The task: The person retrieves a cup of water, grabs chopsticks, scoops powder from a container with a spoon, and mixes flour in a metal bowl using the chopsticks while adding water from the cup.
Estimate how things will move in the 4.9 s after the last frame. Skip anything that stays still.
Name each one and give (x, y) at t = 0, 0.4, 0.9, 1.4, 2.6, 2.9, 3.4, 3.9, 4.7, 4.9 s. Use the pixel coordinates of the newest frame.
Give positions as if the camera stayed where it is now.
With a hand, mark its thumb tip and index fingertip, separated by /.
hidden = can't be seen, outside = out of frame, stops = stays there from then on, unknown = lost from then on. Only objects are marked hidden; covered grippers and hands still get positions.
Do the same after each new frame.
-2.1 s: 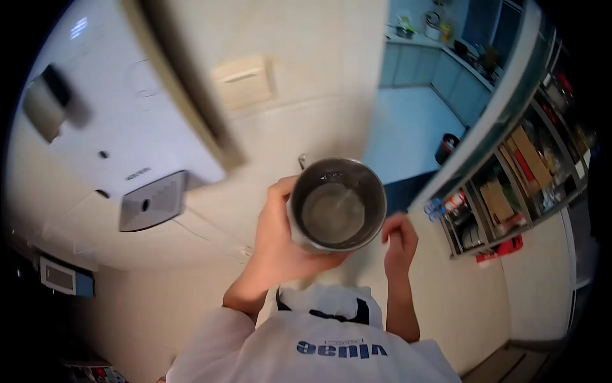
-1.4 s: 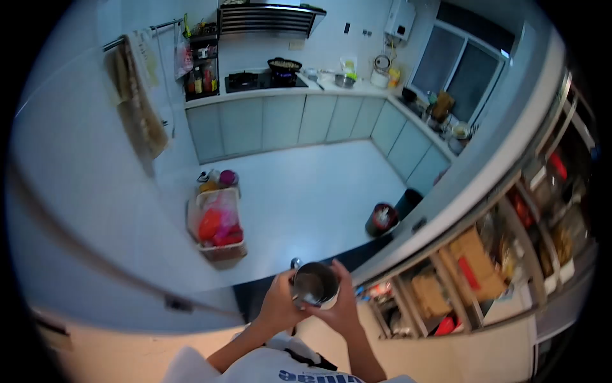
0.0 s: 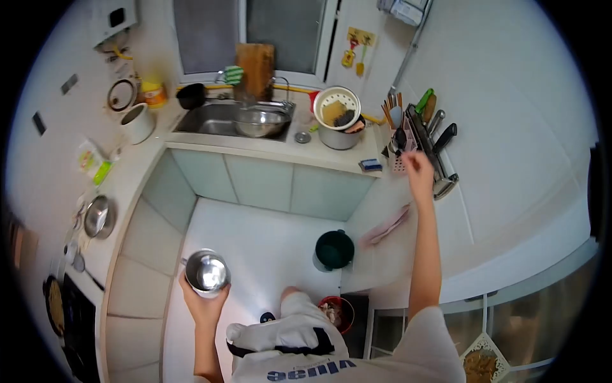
stainless steel cup: (206, 272) (245, 150) (268, 106) (266, 110) (160, 167) (115, 226) (102, 255) (101, 259) (103, 259) (106, 260)
pair of black chopsticks: hidden hidden hidden (394, 99) (208, 146) (134, 188) (112, 188) (94, 204) (95, 210) (94, 218)
left hand: (227, 285)/(190, 266) (258, 160)/(232, 140) (273, 115)/(262, 97) (271, 119)/(261, 100) (171, 171)/(148, 171) (124, 224)/(106, 232) (106, 248)/(98, 262) (105, 250)/(99, 265) (102, 268)/(106, 267) (109, 268)/(112, 267)
right hand: (405, 159)/(406, 157) (385, 100)/(388, 98) (387, 96)/(390, 96) (391, 95)/(393, 96) (205, 107)/(201, 110) (134, 188)/(130, 190) (113, 194)/(117, 190) (90, 203)/(94, 206) (93, 210)/(95, 212) (92, 218)/(93, 221)

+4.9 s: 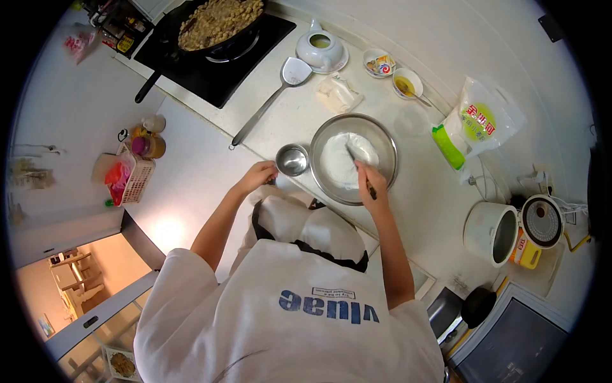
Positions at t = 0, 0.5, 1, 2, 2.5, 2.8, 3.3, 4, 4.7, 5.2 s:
stainless steel cup: (292, 160) (281, 148) (315, 140) (306, 140) (307, 136) (307, 137) (312, 134) stops
pair of black chopsticks: (361, 172) (375, 171) (381, 180) (371, 175) (369, 194) (375, 166) (376, 167) (368, 192) (393, 175) (378, 181)
left hand: (274, 168)/(275, 176) (262, 157)/(261, 168) (297, 146)/(293, 152) (283, 144)/(279, 158) (285, 140)/(279, 155) (285, 140)/(280, 154) (291, 137)/(287, 148) stops
right hand: (362, 169)/(358, 164) (376, 171)/(374, 169) (383, 177)/(381, 175) (374, 177)/(372, 177) (372, 190)/(370, 191) (376, 167)/(374, 166) (374, 169)/(374, 166) (370, 186)/(369, 188) (391, 174)/(391, 173) (380, 179)/(376, 179)

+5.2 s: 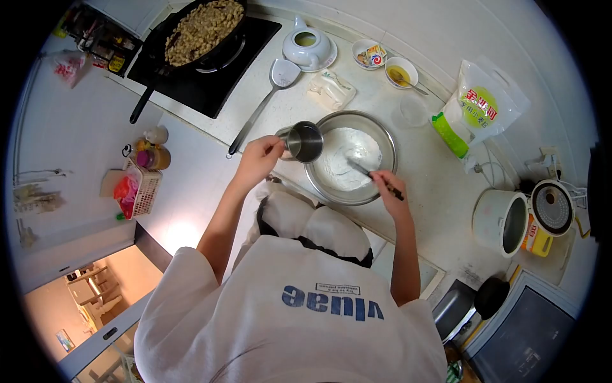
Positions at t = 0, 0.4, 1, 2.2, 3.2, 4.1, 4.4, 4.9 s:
stainless steel cup: (302, 142) (303, 142) (306, 145) (302, 145) (281, 139) (287, 136) stops
pair of black chopsticks: (376, 179) (377, 188) (380, 184) (361, 178) (370, 170) stops
left hand: (281, 145)/(279, 151) (283, 144)/(282, 151) (285, 145)/(281, 154) (281, 146)/(276, 158) (267, 151)/(270, 160) (104, 116)/(110, 115) (74, 59)/(74, 60) (82, 41)/(87, 41)
right hand: (377, 177)/(374, 177) (380, 185)/(378, 186) (380, 180)/(379, 180) (365, 175)/(364, 175) (380, 173)/(401, 162) (201, 154)/(208, 156) (180, 121)/(186, 123) (171, 127)/(173, 134)

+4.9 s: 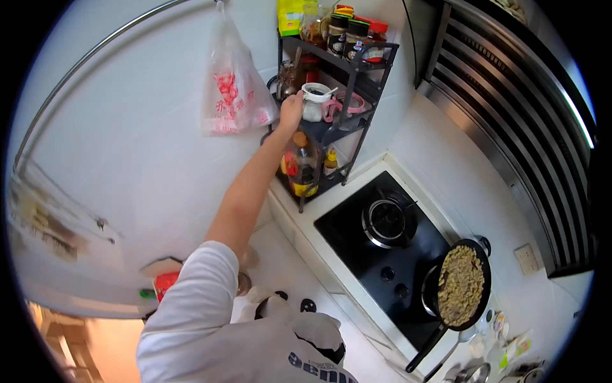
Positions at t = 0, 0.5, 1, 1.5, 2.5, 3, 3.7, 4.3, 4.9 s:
white-rimmed seasoning jar: (315, 101) (284, 160) outside outside outside outside outside outside outside
white plastic spoon: (328, 93) (297, 172) outside outside outside outside outside outside (458, 382)
left hand: (300, 92)/(304, 103) (251, 166)/(252, 178) outside outside outside outside outside outside outside
right hand: (347, 326)/(344, 332) (339, 318)/(335, 330) outside outside outside outside outside outside (475, 381)/outside

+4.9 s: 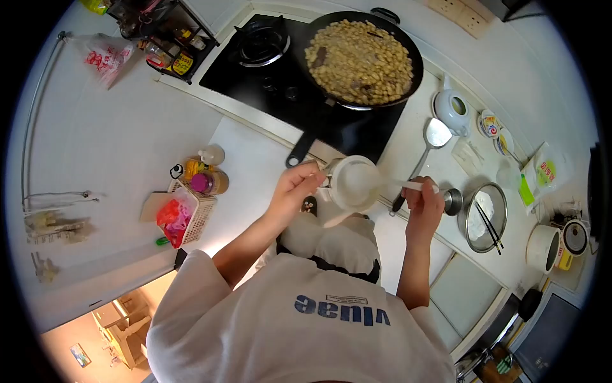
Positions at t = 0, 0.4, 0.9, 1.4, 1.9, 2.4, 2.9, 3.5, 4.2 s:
stainless steel cup: (450, 201) (450, 201) (450, 201) (450, 201) (450, 201) (450, 201) (450, 201) (449, 197) (461, 223)
pair of black chopsticks: (489, 226) (489, 226) (489, 226) (489, 226) (489, 226) (489, 226) (489, 226) (487, 229) (495, 241)
white-rimmed seasoning jar: (355, 184) (285, 160) (283, 125) (156, 82) (108, 38) hidden hidden hidden hidden
white plastic spoon: (395, 184) (467, 182) (494, 231) (152, 67) (111, 23) hidden hidden hidden hidden
left hand: (320, 177)/(316, 190) (245, 157)/(248, 163) (242, 120)/(249, 122) (139, 91)/(142, 100) (96, 48)/(104, 45) (130, 30)/(138, 28) (345, 164)/(341, 158) (446, 211)/(439, 211) (454, 234)/(451, 239)
right hand: (428, 179)/(416, 199) (489, 209)/(474, 219) (496, 239)/(495, 239) (149, 66)/(160, 72) (153, 53)/(164, 64) (396, 130)/(371, 145) (490, 255)/(489, 259) (492, 226)/(488, 229) (503, 240)/(501, 240)

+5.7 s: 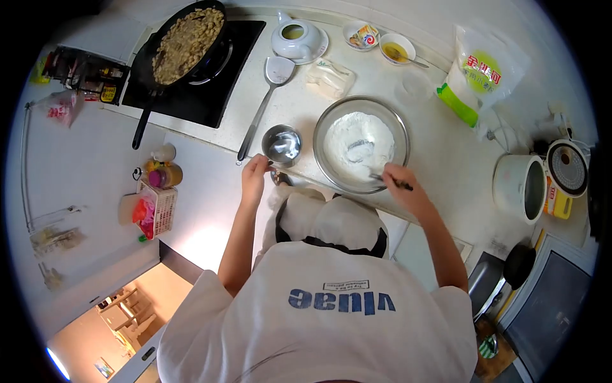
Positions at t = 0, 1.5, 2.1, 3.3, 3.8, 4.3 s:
pair of black chopsticks: (390, 181) (404, 155) (404, 155) (404, 155) (415, 170) (399, 180)
metal mixing bowl with flour: (361, 145) (362, 143) (373, 144) (377, 145) (373, 156) (373, 156)
left hand: (264, 154)/(267, 166) (272, 147)/(274, 158) (332, 154)/(327, 151) (332, 149)/(330, 149) (279, 160)/(265, 152) (271, 153)/(274, 162)
right hand: (386, 175)/(391, 177) (408, 144)/(408, 129) (415, 150)/(419, 137) (420, 161)/(421, 149) (423, 157)/(412, 166) (405, 172)/(397, 176)

